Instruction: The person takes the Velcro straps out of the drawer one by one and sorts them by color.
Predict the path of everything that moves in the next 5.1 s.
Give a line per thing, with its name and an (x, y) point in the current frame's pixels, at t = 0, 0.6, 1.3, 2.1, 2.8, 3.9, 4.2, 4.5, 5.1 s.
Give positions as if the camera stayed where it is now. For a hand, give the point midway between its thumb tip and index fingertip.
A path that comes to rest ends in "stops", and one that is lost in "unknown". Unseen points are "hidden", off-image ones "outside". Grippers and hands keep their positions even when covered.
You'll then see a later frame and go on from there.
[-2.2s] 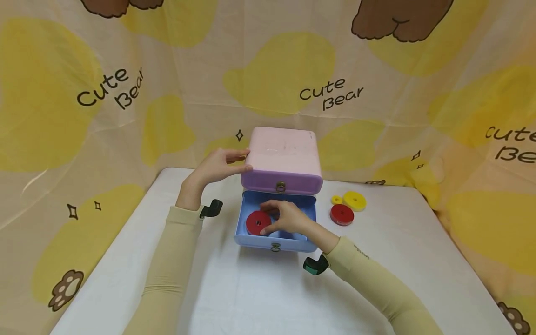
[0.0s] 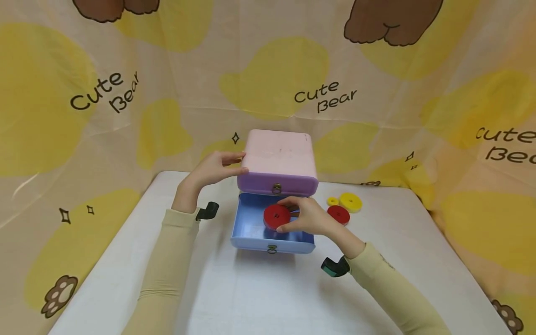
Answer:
red Velcro strap roll: (276, 217) (294, 212) (313, 211) (334, 214) (346, 215) (360, 213) (362, 213) (363, 214) (363, 218)
right hand: (274, 218) (292, 213) (311, 213) (332, 215) (345, 215) (358, 213) (360, 213) (362, 214) (361, 218)

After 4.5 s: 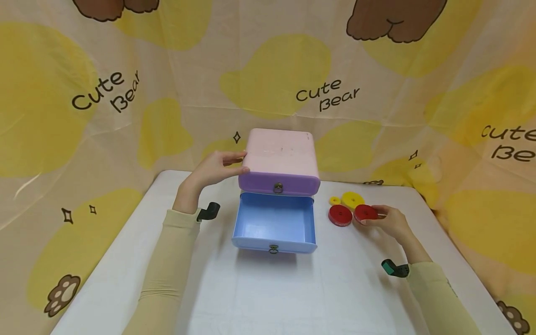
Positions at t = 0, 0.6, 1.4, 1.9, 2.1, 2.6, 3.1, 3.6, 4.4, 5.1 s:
right hand: (364, 214) (364, 217) (362, 218) (362, 218) (363, 217) (364, 216) (367, 213) (361, 212) (338, 226) (311, 244)

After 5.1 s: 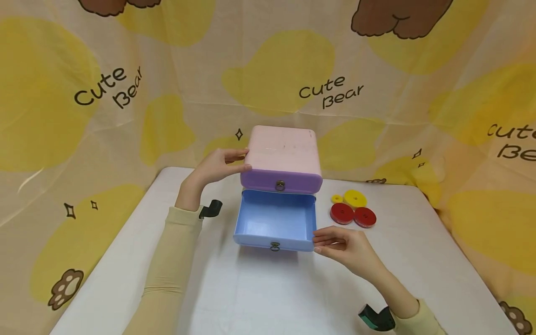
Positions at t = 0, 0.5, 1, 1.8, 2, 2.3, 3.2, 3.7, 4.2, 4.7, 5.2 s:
blue plastic drawer: (276, 223) (276, 223) (276, 223) (276, 222) (276, 223) (276, 223) (277, 217) (278, 211) (279, 207) (279, 203) (279, 200)
right hand: (313, 243) (300, 254) (281, 261) (272, 259) (272, 258) (272, 257) (273, 247) (274, 233) (275, 223) (275, 215) (275, 211)

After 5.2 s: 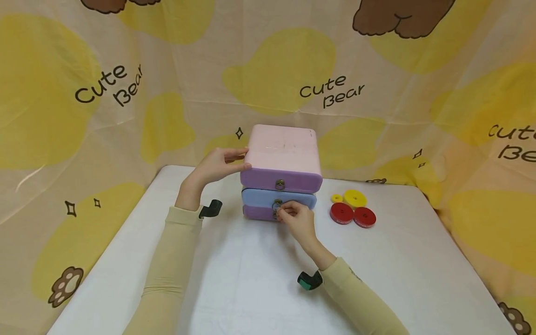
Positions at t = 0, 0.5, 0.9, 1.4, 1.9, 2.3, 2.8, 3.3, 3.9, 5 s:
purple plastic drawer: (272, 214) (272, 214) (272, 214) (272, 214) (272, 214) (276, 213) (276, 215) (276, 218) (276, 223) (274, 232)
right hand: (275, 211) (275, 209) (275, 210) (278, 215) (276, 220) (274, 221) (275, 223) (275, 229) (274, 239) (273, 258)

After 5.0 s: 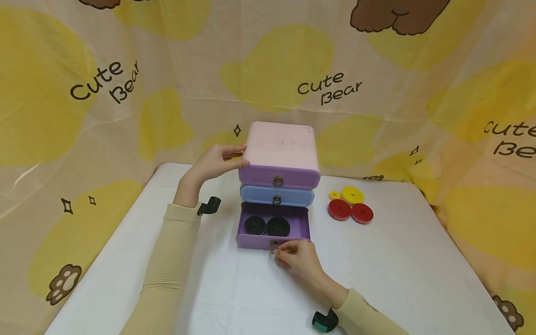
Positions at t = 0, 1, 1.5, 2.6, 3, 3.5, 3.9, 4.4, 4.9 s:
right hand: (272, 255) (272, 260) (279, 260) (284, 224) (278, 223) (274, 227) stops

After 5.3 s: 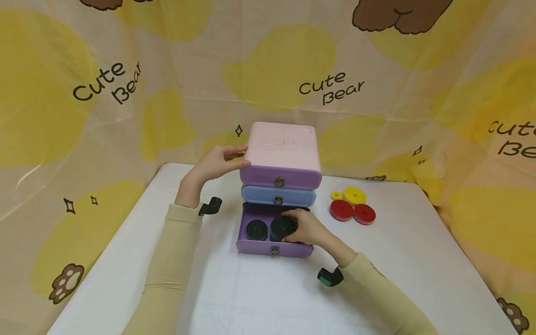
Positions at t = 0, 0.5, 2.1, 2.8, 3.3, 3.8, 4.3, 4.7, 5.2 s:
black Velcro strap roll: (283, 227) (288, 222) (323, 219) (336, 223) (343, 224) (345, 228) stops
right hand: (279, 228) (283, 224) (319, 221) (332, 222) (339, 225) (342, 228) stops

